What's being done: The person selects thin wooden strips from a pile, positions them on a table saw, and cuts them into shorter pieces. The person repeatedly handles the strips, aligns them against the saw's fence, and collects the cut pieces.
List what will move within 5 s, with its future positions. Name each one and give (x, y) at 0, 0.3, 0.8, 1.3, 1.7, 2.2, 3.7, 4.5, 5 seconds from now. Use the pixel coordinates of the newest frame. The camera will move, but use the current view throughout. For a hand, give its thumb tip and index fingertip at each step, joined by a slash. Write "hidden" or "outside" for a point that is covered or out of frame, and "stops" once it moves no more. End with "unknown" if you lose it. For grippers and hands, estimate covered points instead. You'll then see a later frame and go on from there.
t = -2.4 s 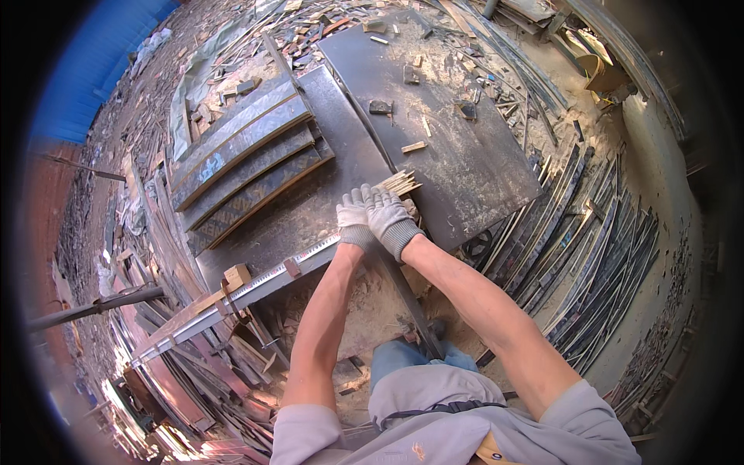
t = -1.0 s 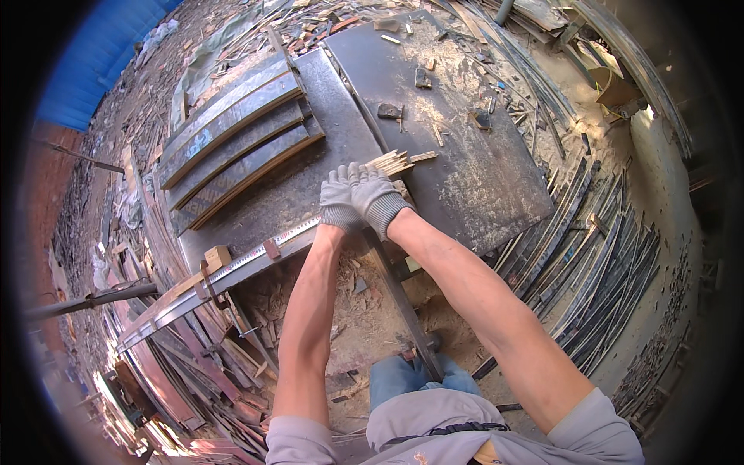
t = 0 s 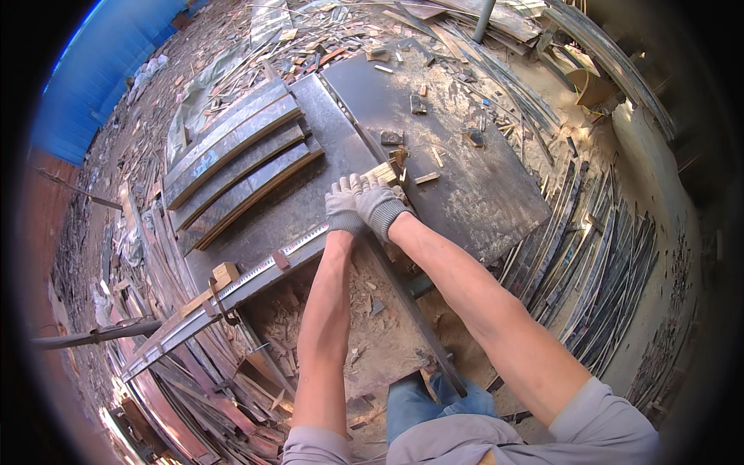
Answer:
short bundle of wooden strips: (372, 180) (375, 192) (371, 195) (425, 120) (516, 293) hidden hidden hidden hidden
left hand: (365, 199)/(353, 178) (375, 210)/(362, 186) (374, 207)/(362, 196) (410, 119)/(423, 134) (505, 284)/(487, 269) (506, 314)/(481, 299) (546, 307)/(541, 297) (546, 277)/(544, 265) (536, 275)/(534, 264)
right hand: (360, 201)/(353, 177) (370, 212)/(366, 183) (496, 302)/(498, 286) (548, 222)/(529, 226) (519, 286)/(502, 288) unknown

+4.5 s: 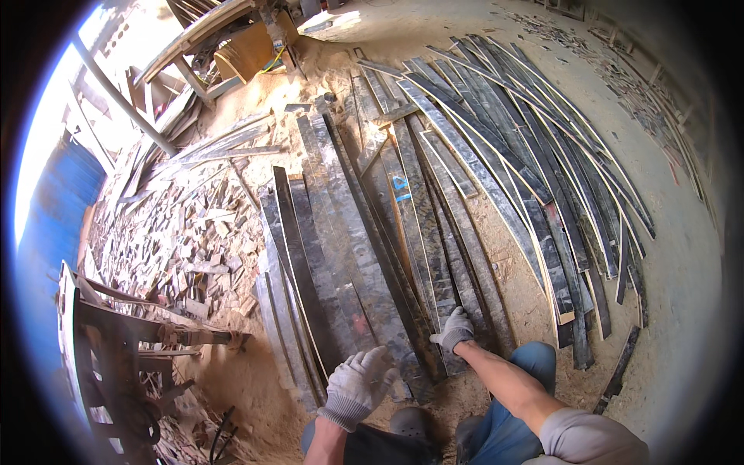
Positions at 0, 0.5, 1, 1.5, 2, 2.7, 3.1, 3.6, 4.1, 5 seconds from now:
bundle of long dark-faced wooden strips: (418, 215) (446, 220) (436, 239) (387, 268) (398, 287) outside hidden hidden hidden hidden
left hand: (397, 371)/(381, 349) (384, 373)/(370, 353) (422, 350)/(374, 343) (414, 362)/(418, 352) (398, 359)/(406, 362) outside unknown
right hand: (430, 339)/(461, 310) (474, 321)/(497, 295) (444, 332)/(462, 312) (427, 340)/(437, 319) (443, 337)/(463, 316) outside unknown

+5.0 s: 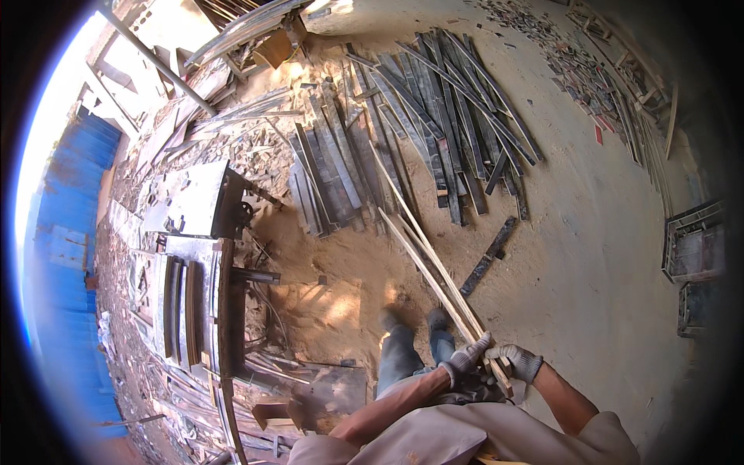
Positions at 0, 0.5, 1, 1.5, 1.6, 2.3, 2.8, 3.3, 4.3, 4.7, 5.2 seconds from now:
bundle of long dark-faced wooden strips: (442, 285) (434, 284) (443, 298) (381, 232) (362, 214) (178, 235) (185, 312) (196, 325) (214, 303) stops
left hand: (485, 334)/(490, 347) (443, 306)/(461, 312) (441, 308)/(466, 313) (410, 276)/(431, 273) (395, 268)/(413, 262) (235, 230)/(240, 219) (208, 258)/(212, 248) (196, 296)/(201, 289) (222, 311)/(211, 304) (222, 314)/(204, 304) (222, 313)/(203, 308)
right hand: (484, 351)/(480, 360) (472, 367)/(470, 372) (484, 424)/(494, 409) (464, 405)/(480, 378) (458, 400)/(480, 366) (371, 233)/(359, 205) (273, 186)/(248, 173) (203, 210)/(183, 216) (231, 222)/(220, 210) (231, 241)/(226, 232) (228, 251)/(224, 238)

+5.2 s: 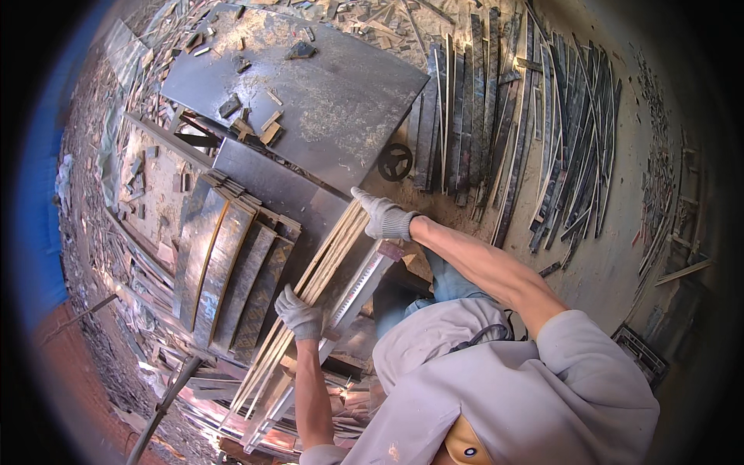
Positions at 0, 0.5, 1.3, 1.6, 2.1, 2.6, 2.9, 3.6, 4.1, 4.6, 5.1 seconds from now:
left hand: (317, 296)/(287, 285) (319, 299)/(282, 287) (312, 305)/(290, 298) (313, 310)/(290, 300) (316, 305)/(287, 293) (320, 309)/(288, 291) (313, 307)/(292, 294) (316, 308)/(297, 292) stops
right hand: (367, 223)/(356, 188) (376, 232)/(355, 202) (359, 246)/(348, 229) (320, 274)/(304, 254) (353, 231)/(361, 203) (364, 226)/(362, 214) (377, 212)/(368, 201) (374, 219)/(369, 203) (383, 206)/(378, 200) (381, 202)/(377, 184) (376, 201)/(371, 198)

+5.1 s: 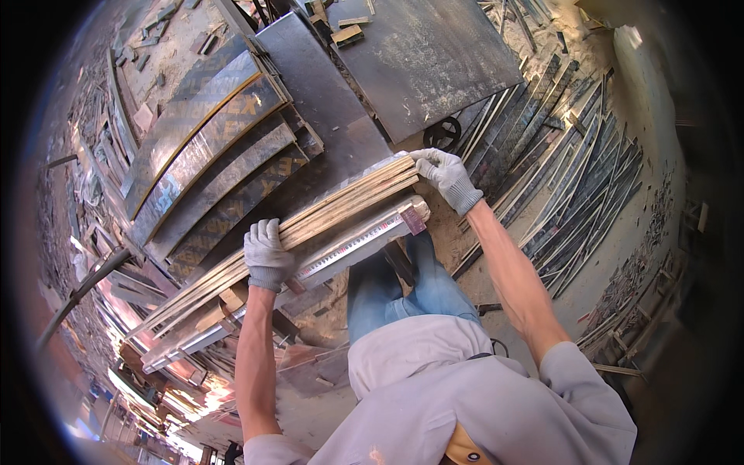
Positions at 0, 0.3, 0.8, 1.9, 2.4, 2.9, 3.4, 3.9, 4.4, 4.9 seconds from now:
bundle of long dark-faced wooden strips: (288, 235) (282, 237) (286, 239) (289, 225) (285, 218) (282, 219) (281, 217) (280, 214) (277, 209) (286, 222)
sliding saw table with ruler fence: (288, 203) (288, 203) (288, 203) (299, 199) (301, 191) (299, 183) (294, 183) (294, 182) (292, 177) (293, 193)
left hand: (286, 246)/(277, 219) (281, 249)/(274, 224) (288, 248)/(272, 223) (279, 243)/(271, 219) (277, 236)/(266, 216) (284, 230)/(267, 213) (284, 226)/(265, 209) (284, 224)/(263, 208) (282, 216)/(259, 202) (285, 236)/(263, 220)
right hand: (414, 162)/(408, 156) (407, 165)/(402, 160) (405, 169)/(400, 166) (336, 198)/(326, 176) (333, 194)/(328, 180) (339, 193)/(332, 176) (337, 188)/(330, 171) (337, 185)/(331, 170) (332, 183)/(324, 162) (325, 194)/(325, 186)

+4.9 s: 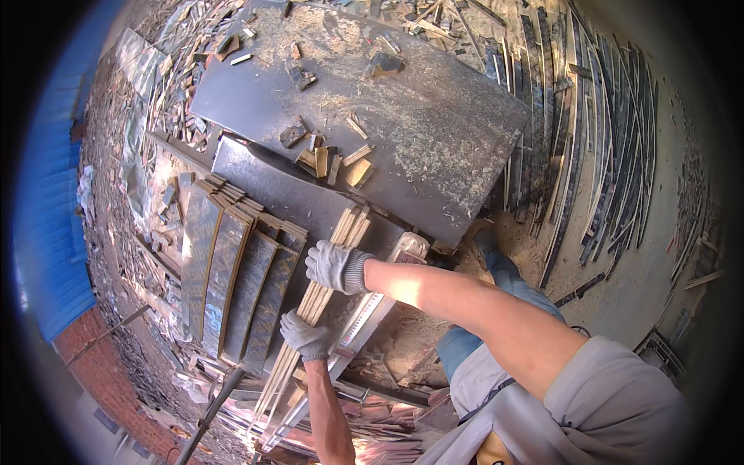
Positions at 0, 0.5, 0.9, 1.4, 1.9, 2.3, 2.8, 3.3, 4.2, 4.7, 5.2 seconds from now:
bundle of long dark-faced wooden strips: (309, 308) (313, 321) (303, 326) (295, 334) (320, 351) (261, 445) outside (204, 337) (369, 288) (379, 252) (400, 240)
sliding saw table with ruler fence: (302, 285) (299, 302) (306, 327) stops
left hand: (320, 318)/(296, 312) (311, 336)/(293, 323) (319, 335)/(297, 321) (320, 323)/(281, 320) (304, 379)/(295, 337) outside/(255, 434) outside (295, 456)/(303, 425) (319, 451)/(332, 438) (346, 418)/(354, 408) (361, 384)/(326, 397)
right hand: (324, 276)/(322, 269) (365, 253)/(360, 208) (368, 261)/(356, 216) (348, 251)/(332, 246) (514, 213)/(484, 180) (441, 310)/(426, 287) (304, 346)/(316, 352) (390, 206)/(386, 157) (396, 98)/(388, 116) (415, 177)/(377, 132) (393, 147)/(369, 156)

